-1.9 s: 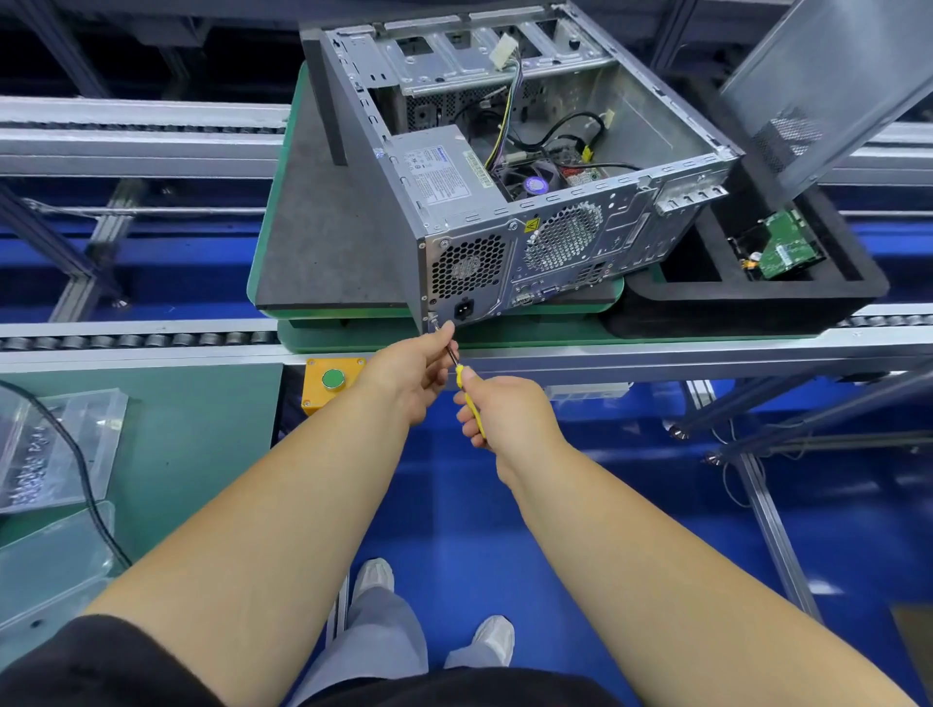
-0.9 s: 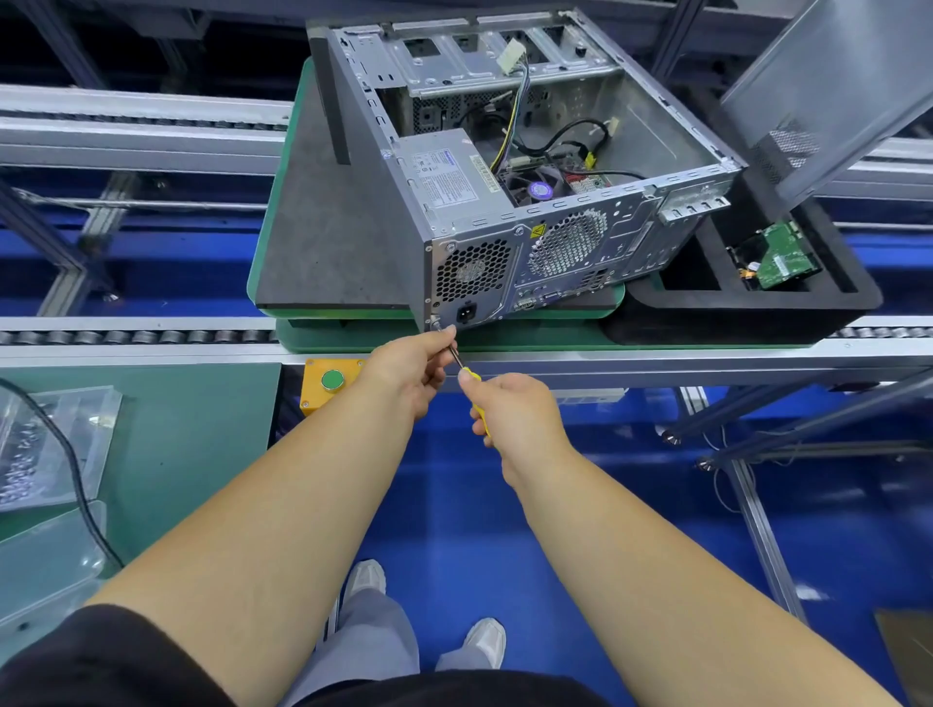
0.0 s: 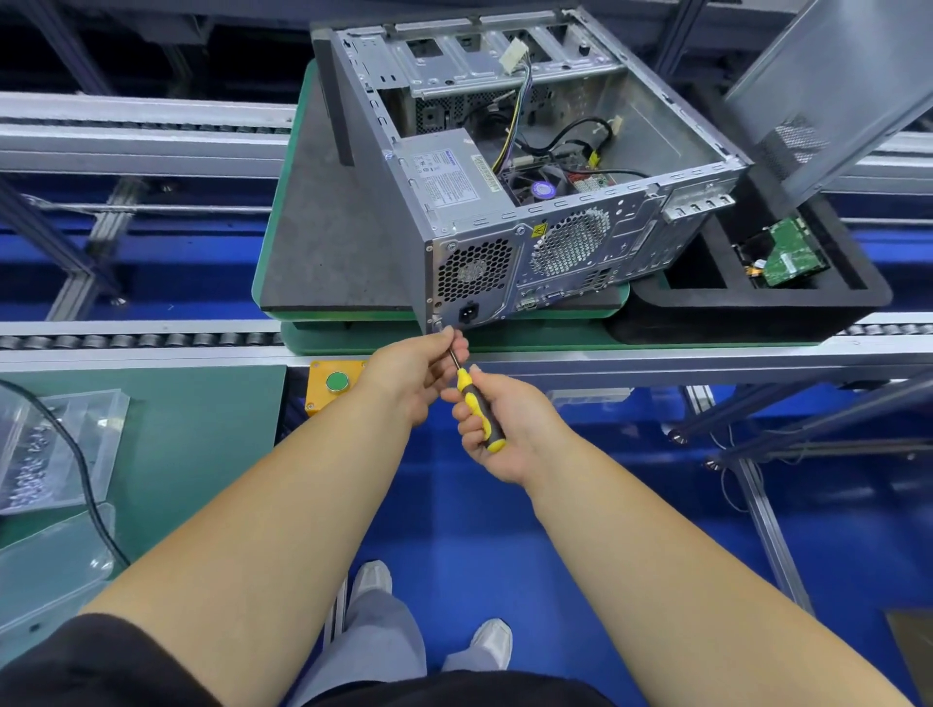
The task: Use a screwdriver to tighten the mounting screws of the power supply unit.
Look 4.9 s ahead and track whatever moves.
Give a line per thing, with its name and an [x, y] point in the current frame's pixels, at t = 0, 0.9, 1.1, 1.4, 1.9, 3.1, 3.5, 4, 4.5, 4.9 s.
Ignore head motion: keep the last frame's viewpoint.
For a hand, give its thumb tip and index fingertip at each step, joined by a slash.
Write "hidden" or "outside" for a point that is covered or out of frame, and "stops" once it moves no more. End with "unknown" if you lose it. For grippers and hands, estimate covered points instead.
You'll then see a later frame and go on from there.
yellow and black screwdriver: [472, 395] [515, 405] [593, 378] [737, 349] [857, 266] [727, 231] [694, 243] [694, 241] [780, 189] [862, 175]
small silver screw: hidden hidden hidden hidden hidden hidden hidden hidden [740, 223] [779, 225]
left hand: [451, 334]/[459, 337] [474, 344]/[485, 345] [533, 347]/[542, 347] [631, 345]/[637, 343] [689, 276]/[707, 276] [655, 279]/[672, 276] [654, 276]/[667, 276] [652, 276]/[665, 277] [685, 263]/[696, 267] [749, 226]/[758, 225]
right hand: [465, 365]/[443, 394] [510, 391]/[498, 407] [622, 392]/[607, 390] [770, 335]/[771, 347] [902, 258]/[889, 268] [732, 219]/[732, 228] [691, 234]/[696, 239] [690, 233]/[697, 236] [795, 166]/[789, 187] [882, 145]/[883, 166]

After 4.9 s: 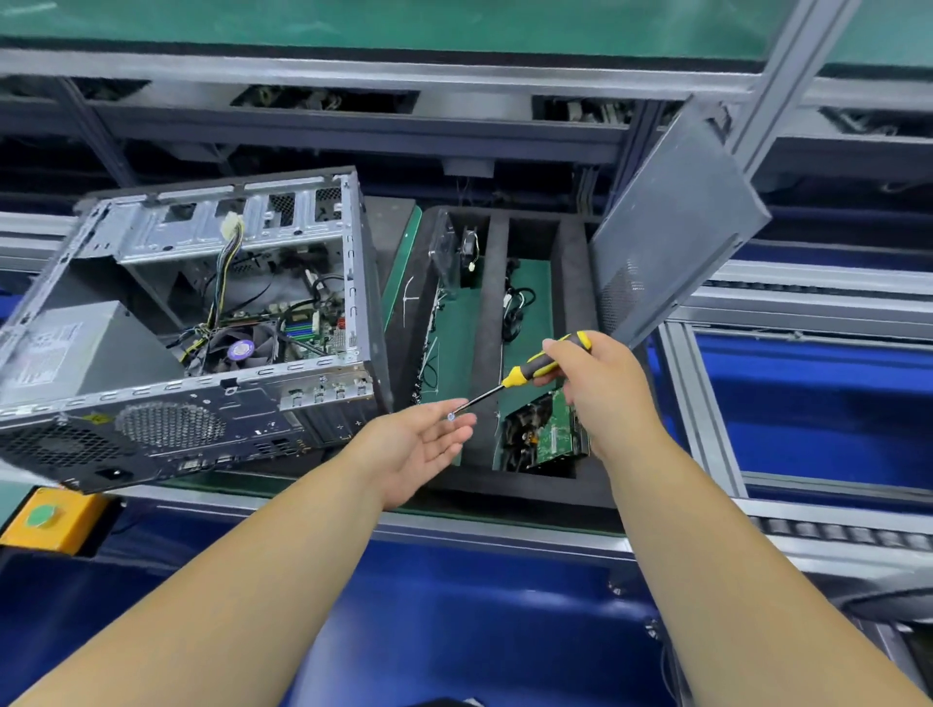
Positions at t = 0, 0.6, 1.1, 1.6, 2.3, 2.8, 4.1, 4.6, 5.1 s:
yellow and black screwdriver: [526, 373] [406, 424] [88, 540] [110, 581] [146, 563] [149, 564] stops
small silver screw: [450, 415] [333, 455] [42, 539] [99, 506] [153, 481] [153, 479] [138, 485] [141, 482] [147, 480]
left hand: [448, 407]/[464, 405] [345, 449]/[350, 456] [86, 520]/[84, 531] [121, 499]/[127, 507] [168, 487]/[182, 486] [171, 485]/[178, 486] [174, 491]/[177, 496] [174, 495]/[181, 495] [185, 488]/[159, 513]
right hand: [549, 342]/[547, 367] [439, 391]/[432, 424] [83, 531]/[122, 536] [92, 596]/[123, 585] [134, 566]/[145, 573] [157, 557]/[133, 569] [133, 543]/[140, 563] [160, 532]/[128, 566] [172, 541]/[121, 570]

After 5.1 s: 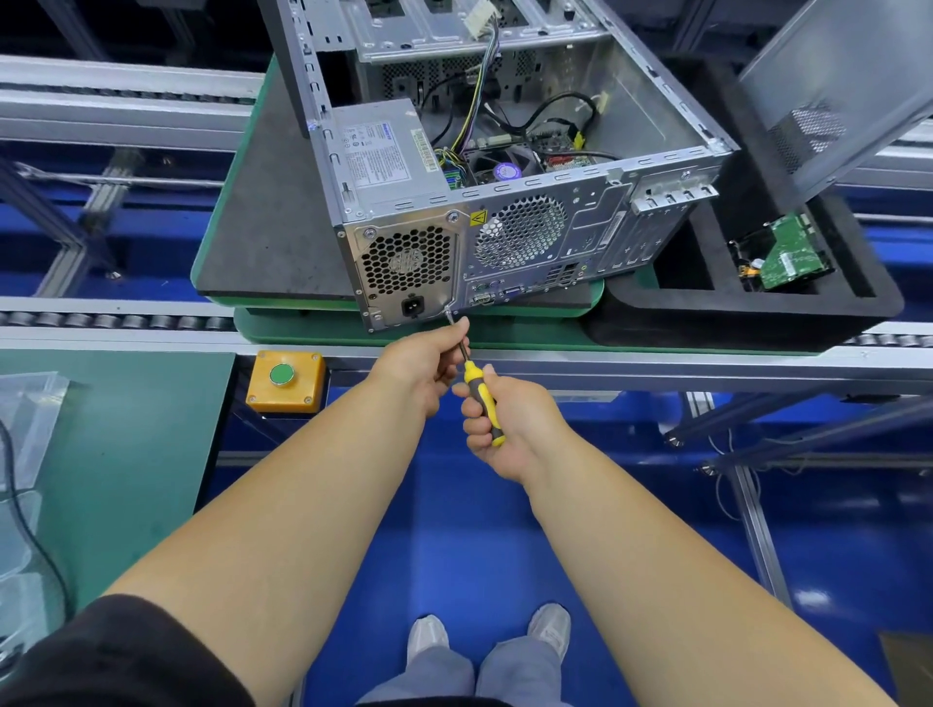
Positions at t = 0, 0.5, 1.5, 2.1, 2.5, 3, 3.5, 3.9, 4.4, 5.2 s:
left hand: [469, 323]/[466, 343] [456, 326]/[473, 331] [466, 322]/[471, 332] [467, 326]/[466, 337] [471, 323]/[467, 339] [464, 325]/[466, 335] [470, 321]/[467, 337] [458, 321]/[462, 320] [461, 317]/[460, 326] [466, 315]/[463, 330]
right hand: [483, 369]/[451, 396] [480, 367]/[457, 389] [472, 362]/[469, 391] [474, 357]/[460, 393] [466, 360]/[466, 392] [475, 359]/[445, 390] [471, 358]/[465, 387] [476, 359]/[452, 389] [470, 345]/[452, 382] [478, 359]/[455, 391]

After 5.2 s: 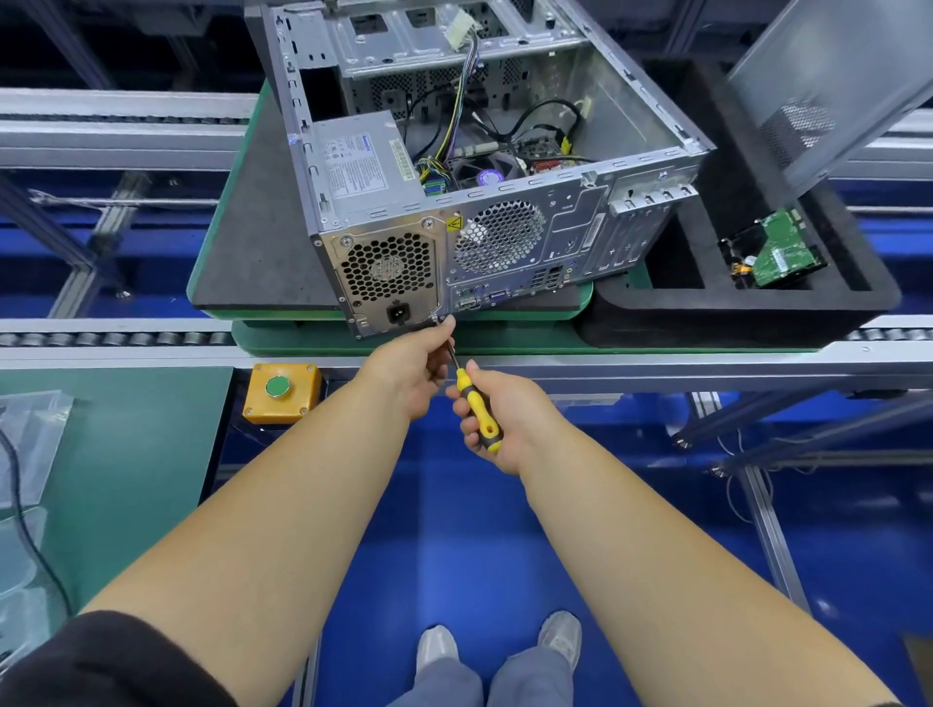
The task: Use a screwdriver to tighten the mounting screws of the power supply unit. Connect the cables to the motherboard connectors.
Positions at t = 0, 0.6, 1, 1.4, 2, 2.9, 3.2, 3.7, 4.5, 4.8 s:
yellow and black screwdriver: [471, 396] [599, 240] [697, 73] [686, 92] [621, 75] [587, 35] [620, 104] [688, 170] [679, 159] [687, 182]
open metal computer case: [472, 160] [472, 160] [472, 160] [478, 156] [444, 128] [400, 74] [401, 64] stops
left hand: [455, 322]/[452, 337] [523, 228]/[515, 233] [466, 107]/[447, 91] [455, 133]/[403, 111] [401, 92]/[361, 68] [352, 48]/[332, 23] [423, 13]/outside [540, 11]/outside [550, 11]/outside outside
right hand: [467, 365]/[444, 398] [550, 245]/[573, 287] [659, 73]/[651, 134] [672, 99]/[678, 135] [614, 71]/[625, 114] [559, 45]/[583, 76] [624, 113]/[641, 118] [686, 167]/[703, 178] [679, 156]/[698, 160] [644, 76]/[650, 74]

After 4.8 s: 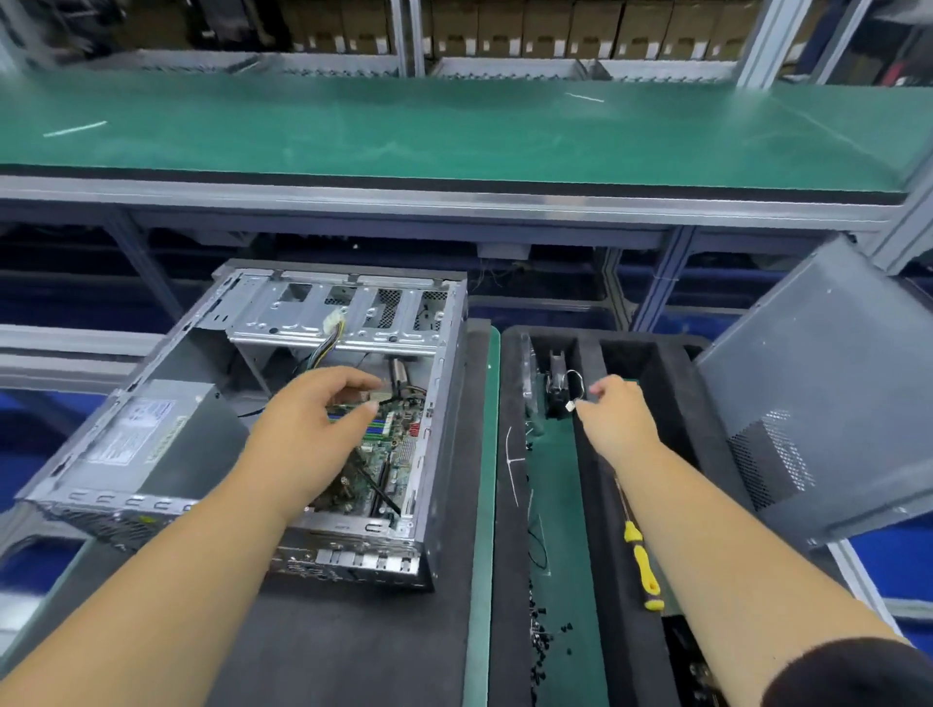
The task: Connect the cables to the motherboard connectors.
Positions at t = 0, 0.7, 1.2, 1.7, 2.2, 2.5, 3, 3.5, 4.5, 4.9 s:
black cooling fan with cable: [558, 385] [566, 390] [536, 341] [387, 333] [242, 405] [249, 463] [268, 482] [280, 492] [262, 495] [257, 491]
left hand: [371, 401]/[382, 385] [366, 376]/[377, 365] [368, 376]/[378, 367] [278, 338]/[287, 314] [228, 372]/[252, 355] [236, 442]/[253, 433] [235, 484]/[239, 471] [233, 496]/[236, 494] [249, 475]/[251, 479] [234, 443]/[278, 457]
right hand: [583, 402]/[593, 393] [563, 364]/[568, 347] [551, 304]/[552, 272] [443, 208]/[418, 193] [245, 285]/[248, 272] [338, 385]/[332, 368] [324, 436]/[310, 441] [354, 474]/[333, 487] [371, 467]/[354, 477] [357, 444]/[322, 393]

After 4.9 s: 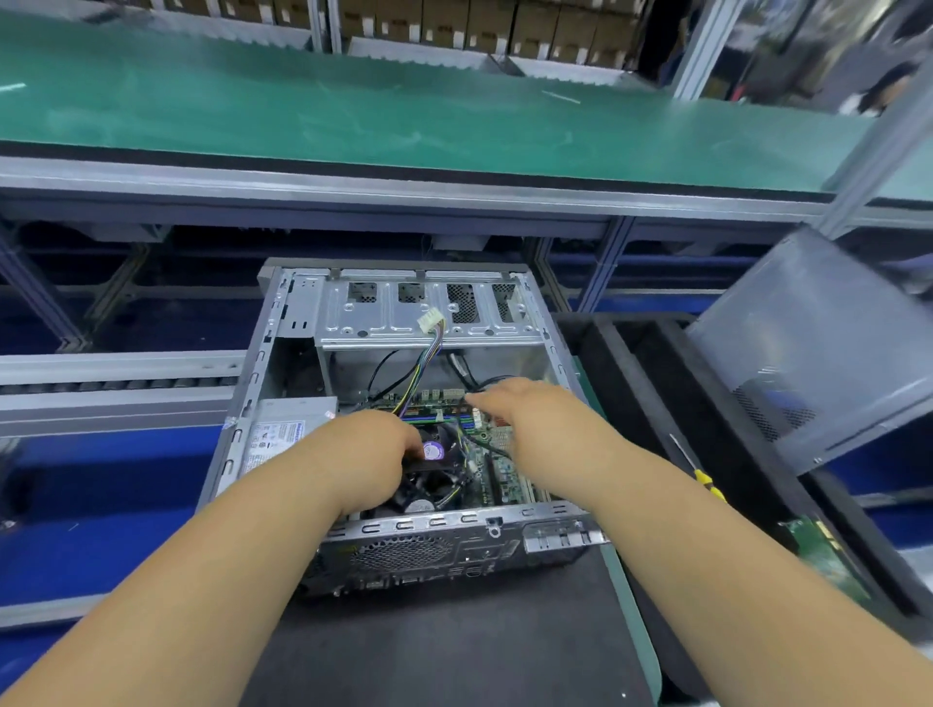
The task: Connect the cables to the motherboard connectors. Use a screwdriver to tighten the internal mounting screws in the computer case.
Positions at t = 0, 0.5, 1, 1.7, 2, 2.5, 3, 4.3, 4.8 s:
yellow and black screwdriver: [703, 478] [707, 483] [711, 488] [668, 478] [663, 520] [652, 532] [690, 510] [755, 488] [806, 462]
black cooling fan with cable: [408, 503] [408, 490] [409, 477] stops
small black screw: hidden hidden hidden hidden hidden [670, 566] [698, 539] [760, 544] [848, 553]
left hand: [382, 457]/[422, 464] [530, 441]/[542, 417] [759, 486]/[789, 466] [621, 529]/[624, 494] [623, 530]/[623, 499] [625, 531]/[626, 498] [653, 539]/[641, 511] [722, 539]/[723, 542] [785, 538]/[783, 544]
right hand: [525, 435]/[465, 393] [670, 462]/[651, 434] [767, 498]/[755, 486] [714, 525]/[714, 497] [710, 529]/[712, 515] [698, 533]/[699, 526] [763, 502]/[756, 499] [885, 476]/[876, 482] outside

